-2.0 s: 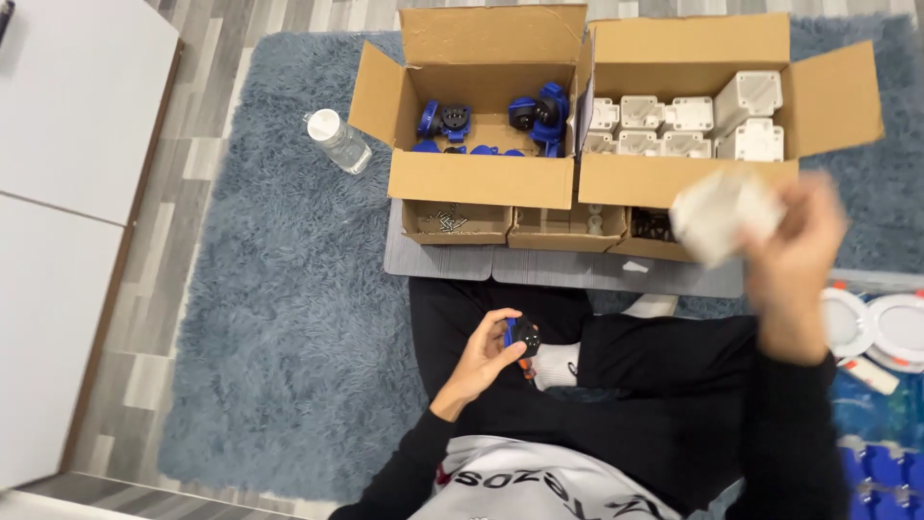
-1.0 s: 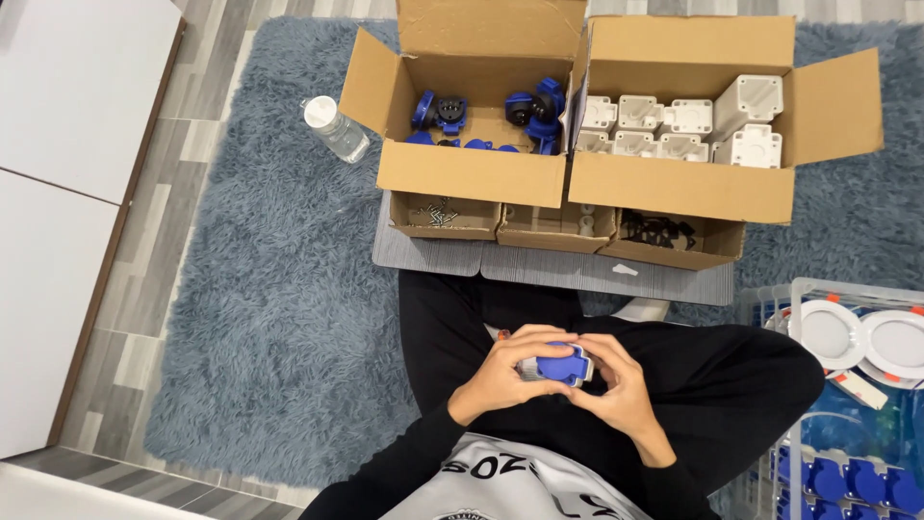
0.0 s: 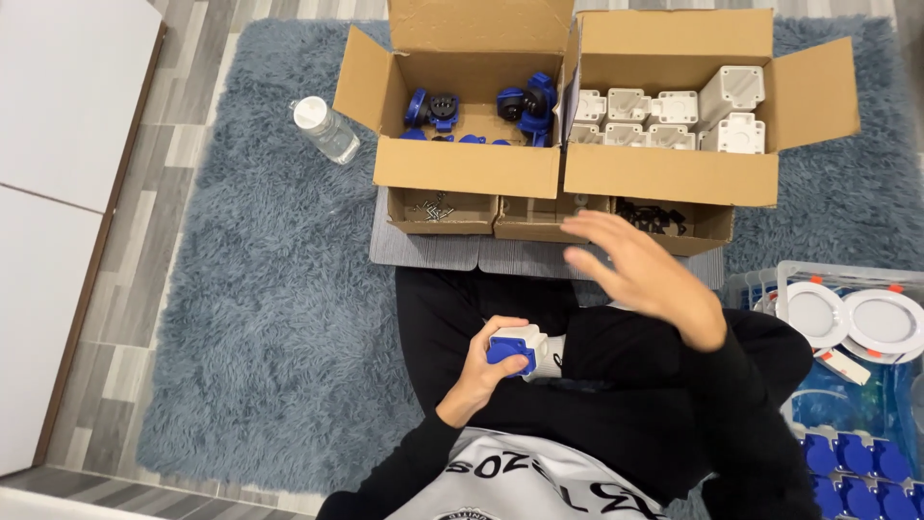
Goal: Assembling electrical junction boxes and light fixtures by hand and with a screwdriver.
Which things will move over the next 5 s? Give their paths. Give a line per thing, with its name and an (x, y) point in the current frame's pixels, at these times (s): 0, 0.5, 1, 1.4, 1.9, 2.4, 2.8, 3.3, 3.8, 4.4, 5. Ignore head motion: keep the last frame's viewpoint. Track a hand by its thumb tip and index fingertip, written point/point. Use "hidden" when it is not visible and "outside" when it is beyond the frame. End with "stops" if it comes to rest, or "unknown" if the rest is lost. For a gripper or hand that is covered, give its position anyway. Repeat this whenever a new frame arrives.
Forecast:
blue socket with flip lid: (510, 354) (501, 354) (501, 356) (501, 356) (499, 349) (504, 336) (509, 337) (518, 337) (542, 350) (536, 306) (559, 273)
white junction box housing: (524, 344) (514, 343) (514, 340) (514, 340) (513, 338) (523, 325) (525, 326) (533, 326) (542, 330) (545, 292) (555, 280)
left hand: (533, 363)/(529, 325) (523, 358)/(516, 326) (525, 362)/(512, 324) (523, 359)/(515, 326) (516, 348)/(512, 323) (520, 339)/(518, 311) (531, 340)/(527, 313) (542, 343)/(534, 313) (568, 364)/(544, 321) (563, 331)/(545, 275) (576, 300)/(554, 253)
right hand: (569, 258)/(565, 232) (518, 205)/(551, 216) (522, 204)/(558, 222) (512, 195)/(545, 203) (569, 248)/(567, 226) (551, 331)/(550, 317) (553, 340)/(549, 328) (557, 343)/(552, 334) (562, 335)/(557, 333) (538, 363)/(534, 343) (502, 359)/(500, 334)

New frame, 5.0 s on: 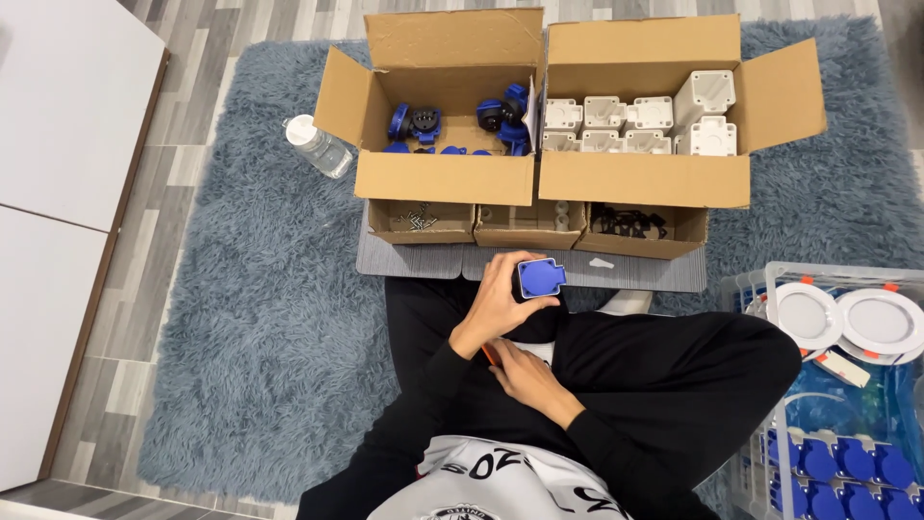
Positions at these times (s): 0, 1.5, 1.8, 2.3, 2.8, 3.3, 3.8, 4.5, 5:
orange-handled screwdriver: (492, 355) (441, 219) (436, 218) (451, 182) (488, 149) (557, 149) (744, 253) (593, 214) (560, 206)
small metal screw: hidden hidden hidden (402, 214) (398, 180) (422, 170) (506, 213) (542, 252) (536, 262)
left hand: (559, 304)/(536, 258) (548, 284)/(530, 247) (549, 283)/(527, 245) (423, 237)/(390, 206) (405, 192)/(401, 166) (424, 177)/(416, 166) (492, 214)/(479, 205) (545, 258)/(553, 244) (541, 264)/(552, 253)
right hand: (494, 367)/(491, 341) (477, 213)/(487, 184) (476, 210)/(481, 177) (520, 160)/(535, 116) (567, 123)/(595, 84) (638, 130)/(688, 92) (760, 212)/(885, 185) (657, 176)/(695, 97) (595, 165)/(595, 132)

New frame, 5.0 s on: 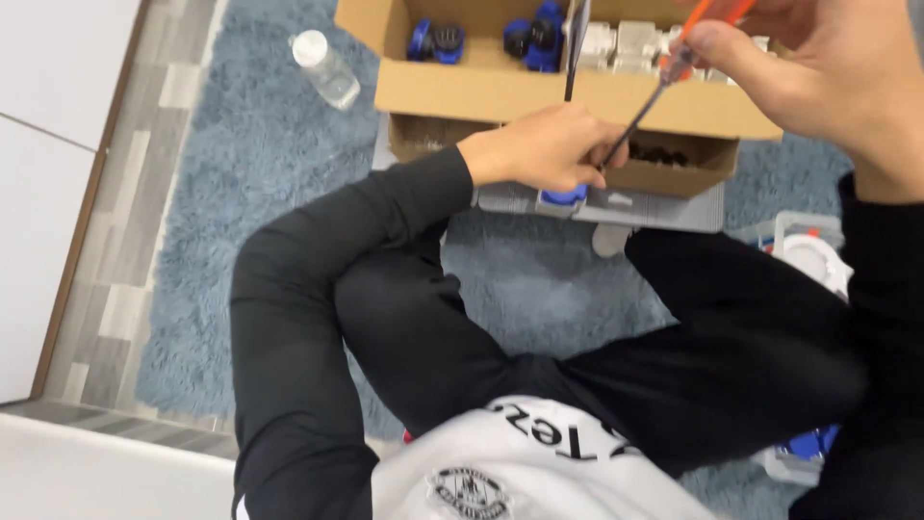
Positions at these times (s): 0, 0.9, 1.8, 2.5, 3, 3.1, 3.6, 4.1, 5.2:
blue socket with flip lid: (563, 194) (563, 194) (563, 194) (563, 194) (569, 160) (568, 165) (576, 208) stops
white junction box housing: (559, 207) (559, 207) (559, 207) (559, 207) (562, 179) (561, 183) (569, 224) stops
orange-handled screwdriver: (677, 62) (634, 121) (624, 122) (619, 112) (624, 123) (624, 125) (628, 133) (621, 121) (623, 122)
small metal screw: (598, 172) (581, 201) (573, 200) hidden hidden hidden hidden hidden hidden
left hand: (593, 185)/(607, 172) (571, 195)/(578, 188) (562, 189)/(570, 186) (551, 183)/(565, 173) (544, 166)/(545, 153) (545, 168)/(536, 159) (562, 211)/(570, 195) (548, 211)/(570, 195) (548, 206)/(564, 196)
right hand: (694, 45)/(705, 1) (640, 103)/outside (633, 111)/outside (631, 100)/(653, 62) unknown

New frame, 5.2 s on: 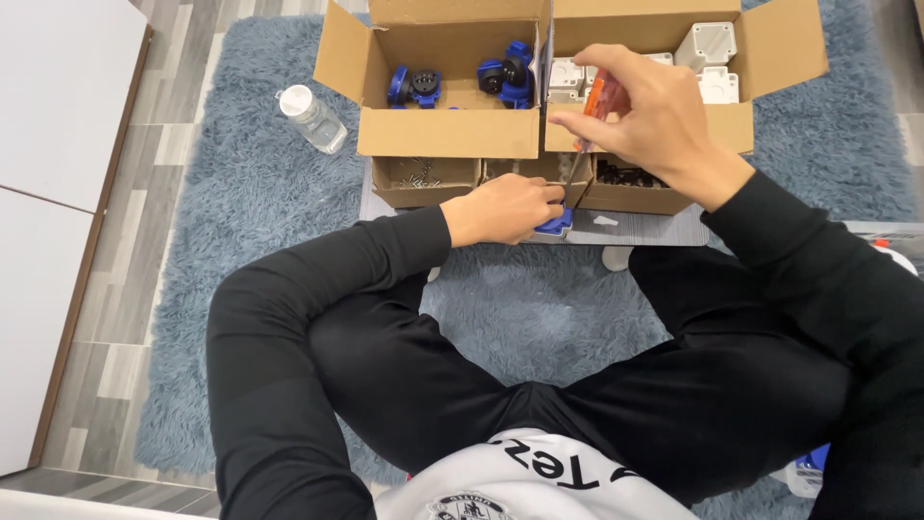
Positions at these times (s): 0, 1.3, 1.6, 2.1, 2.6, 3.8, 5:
right hand: (555, 117)/(583, 59) (608, 138)/(564, 62) (583, 137)/(575, 69) (570, 128)/(568, 64) (580, 136)/(572, 66) (575, 131)/(579, 64) (576, 134)/(566, 65)

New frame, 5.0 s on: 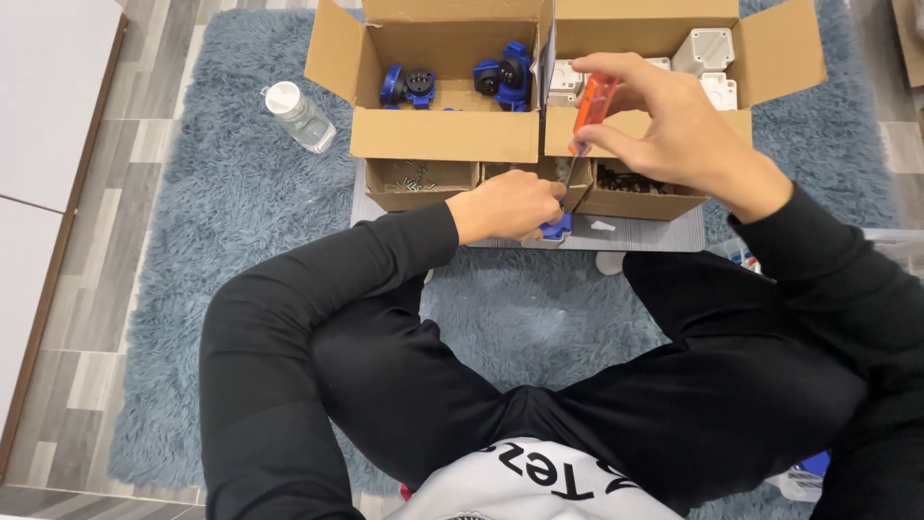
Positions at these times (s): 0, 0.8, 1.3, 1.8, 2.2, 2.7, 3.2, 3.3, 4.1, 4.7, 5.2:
orange-handled screwdriver: (580, 146) (584, 152) (580, 144) (604, 106) (526, 133) (511, 146) (498, 158) (497, 158) (579, 66) (653, 24) (660, 22)
small metal screw: hidden hidden hidden hidden hidden hidden hidden hidden (450, 118) (489, 56) (492, 62)
left hand: (533, 227)/(540, 215) (535, 227)/(540, 214) (537, 227)/(542, 211) (532, 221)/(537, 213) (558, 255)/(566, 233) (558, 140)/(562, 154) (519, 77)/(542, 78) (522, 79)/(544, 79) (442, 42)/(461, 30) (484, 72)/(494, 49) (482, 75)/(495, 52)
right hand: (587, 134)/(579, 64) (603, 152)/(574, 68) (570, 137)/(574, 59) (625, 75)/(646, 5) (551, 128)/(559, 92) (518, 157)/(516, 145) (508, 158)/(503, 115) (507, 160)/(503, 124) (637, 45)/(657, 8) (728, 2)/outside (736, 0)/outside

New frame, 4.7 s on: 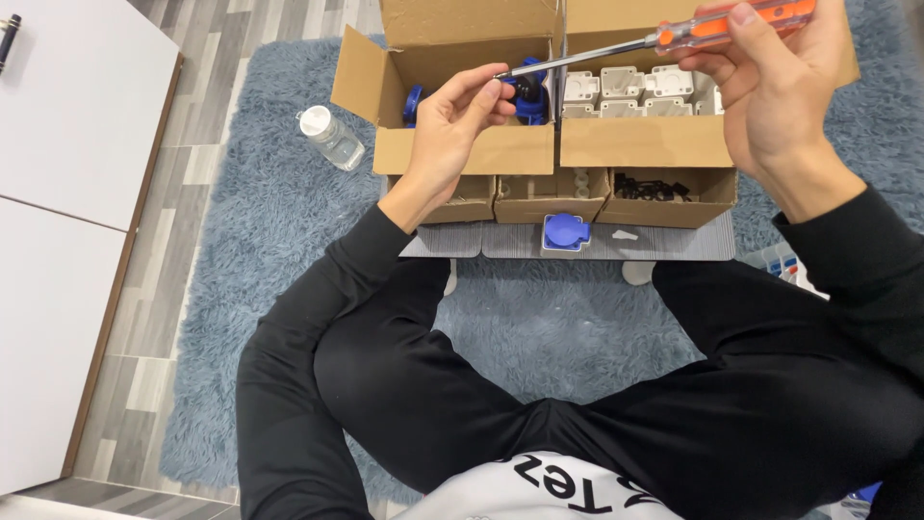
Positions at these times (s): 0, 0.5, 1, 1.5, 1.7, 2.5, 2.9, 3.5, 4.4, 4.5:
blue socket with flip lid: (566, 230) (566, 230) (566, 230) (567, 238) (573, 234) (561, 245) stops
white junction box housing: (563, 246) (563, 246) (563, 246) (563, 250) (567, 250) (552, 262) stops
orange-handled screwdriver: (666, 38) (673, 35) (692, 78) (641, 169) (634, 176) (616, 173) (616, 175) (610, 176) (600, 187) (599, 187)
small metal screw: (501, 77) (503, 83) (549, 157) (578, 238) (584, 239) (569, 228) (570, 231) (568, 226) (568, 234) (567, 236)
left hand: (497, 92)/(507, 69) (494, 95)/(507, 72) (541, 171)/(557, 149) (537, 256)/(580, 227) (538, 246)/(578, 234) (544, 252)/(562, 228) (545, 253)/(557, 228) (551, 253)/(559, 224) (546, 259)/(555, 231) (546, 258)/(555, 230)
right hand: (744, 12)/outside (751, 11)/outside (756, 43)/(751, 26) (670, 139)/(672, 67) (653, 155)/(649, 86) (636, 152)/(632, 94) (636, 156)/(630, 97) (625, 160)/(630, 141) (615, 167)/(612, 114) (609, 161)/(615, 112)

